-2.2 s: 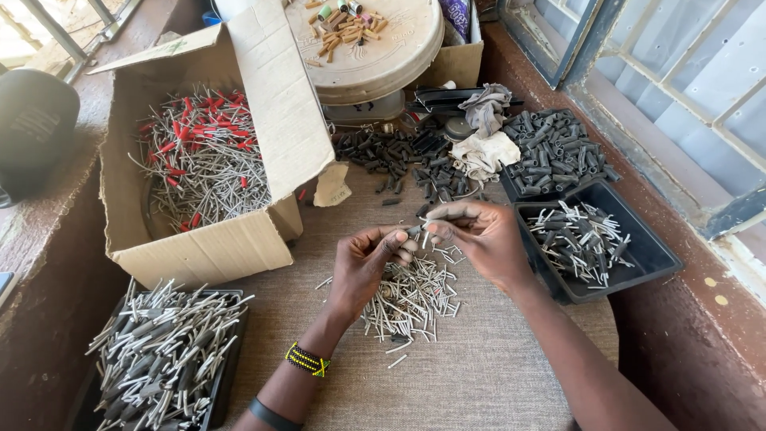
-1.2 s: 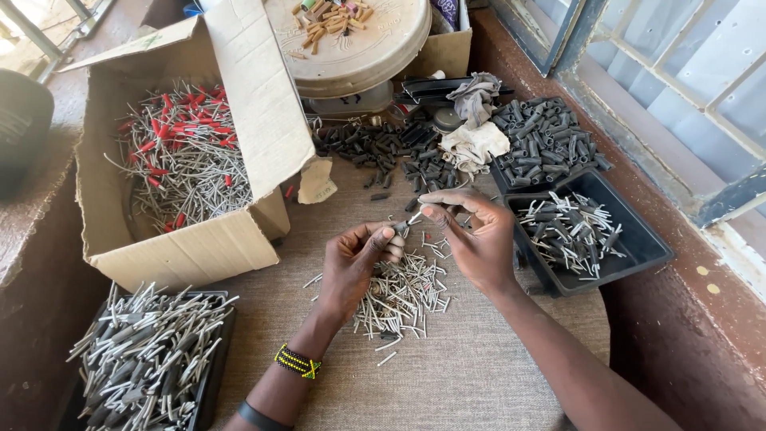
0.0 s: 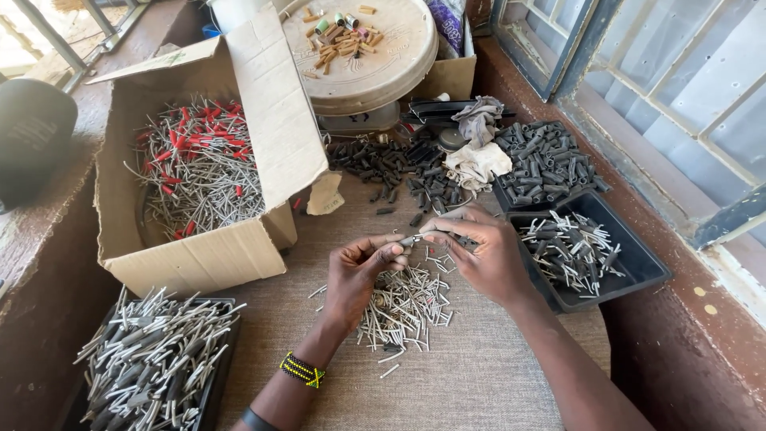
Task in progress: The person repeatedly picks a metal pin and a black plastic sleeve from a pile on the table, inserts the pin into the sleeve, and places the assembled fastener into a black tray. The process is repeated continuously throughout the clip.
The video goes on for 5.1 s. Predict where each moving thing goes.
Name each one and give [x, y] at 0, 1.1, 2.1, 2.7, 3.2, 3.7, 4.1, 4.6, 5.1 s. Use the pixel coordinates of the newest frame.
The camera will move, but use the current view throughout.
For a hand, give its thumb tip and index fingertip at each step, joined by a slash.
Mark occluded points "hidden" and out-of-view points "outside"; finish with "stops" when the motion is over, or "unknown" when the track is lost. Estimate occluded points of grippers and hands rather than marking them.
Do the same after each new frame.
handful of black plastic sleeves: [464, 241] [462, 245] [458, 248] [439, 258] [461, 240] [456, 239] [460, 242] [456, 250] [441, 259]
left hand: [403, 246]/[404, 236] [405, 250]/[403, 237] [405, 252]/[403, 239] [396, 245]/[394, 232] [397, 246]/[395, 231] [397, 246]/[396, 233] [398, 247]/[398, 236] [400, 251]/[402, 240] [384, 240]/[394, 238]
right hand: [437, 237]/[429, 227] [439, 242]/[428, 231] [434, 241]/[422, 232] [425, 270]/[425, 259] [431, 242]/[428, 228] [435, 244]/[430, 229] [436, 243]/[431, 228] [430, 245]/[424, 233] [426, 264]/[423, 255]

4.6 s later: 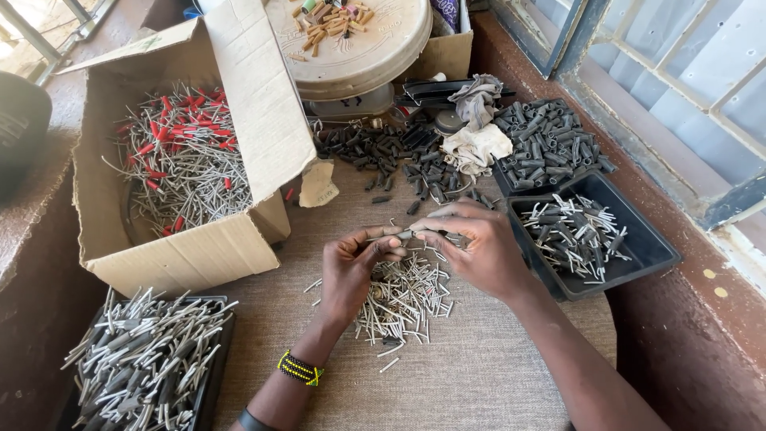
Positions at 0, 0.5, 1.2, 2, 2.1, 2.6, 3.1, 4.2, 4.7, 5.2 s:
black plastic sleeve: [403, 236] [397, 236] [388, 237] [397, 235] [398, 236] [399, 236] [407, 235] [418, 225] hidden hidden
handful of black plastic sleeves: [456, 239] [440, 249] [451, 239] hidden hidden hidden hidden hidden hidden hidden
left hand: [398, 242]/[400, 231] [380, 232]/[391, 229] [388, 241]/[395, 236] [386, 242]/[393, 240] [386, 242]/[394, 240] [386, 243]/[394, 241] [400, 243]/[403, 231] [387, 232]/[395, 201] [352, 266]/[391, 247] [387, 255]/[386, 252]
right hand: [429, 236]/[422, 223] [425, 255]/[422, 245] [438, 236]/[434, 222] [428, 242]/[419, 235] [425, 241]/[416, 234] [425, 239]/[418, 228] [425, 238]/[419, 224] [437, 227]/[433, 218] [603, 223]/[614, 209] [473, 233]/[462, 219]

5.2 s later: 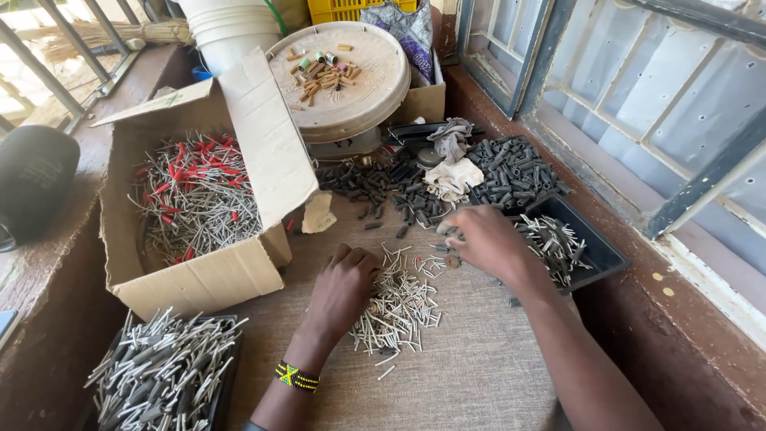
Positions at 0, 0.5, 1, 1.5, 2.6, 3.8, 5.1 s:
black plastic sleeve: hidden [418, 244] [411, 246] [400, 244] [375, 250] [392, 258] [386, 250]
handful of black plastic sleeves: hidden hidden [433, 247] [431, 247] [425, 261] [428, 242] [433, 243]
left hand: [378, 273]/[377, 271] [383, 261]/[380, 256] [381, 255]/[385, 253] [384, 258]/[386, 245] [376, 258]/[376, 249] [387, 262]/[396, 256] [383, 259]/[387, 251]
right hand: [452, 248]/[442, 236] [415, 251]/[404, 242] [409, 252]/[401, 243] [408, 249]/[400, 245] [409, 279]/[406, 270] [405, 254]/[407, 245] [404, 245]/[403, 239]

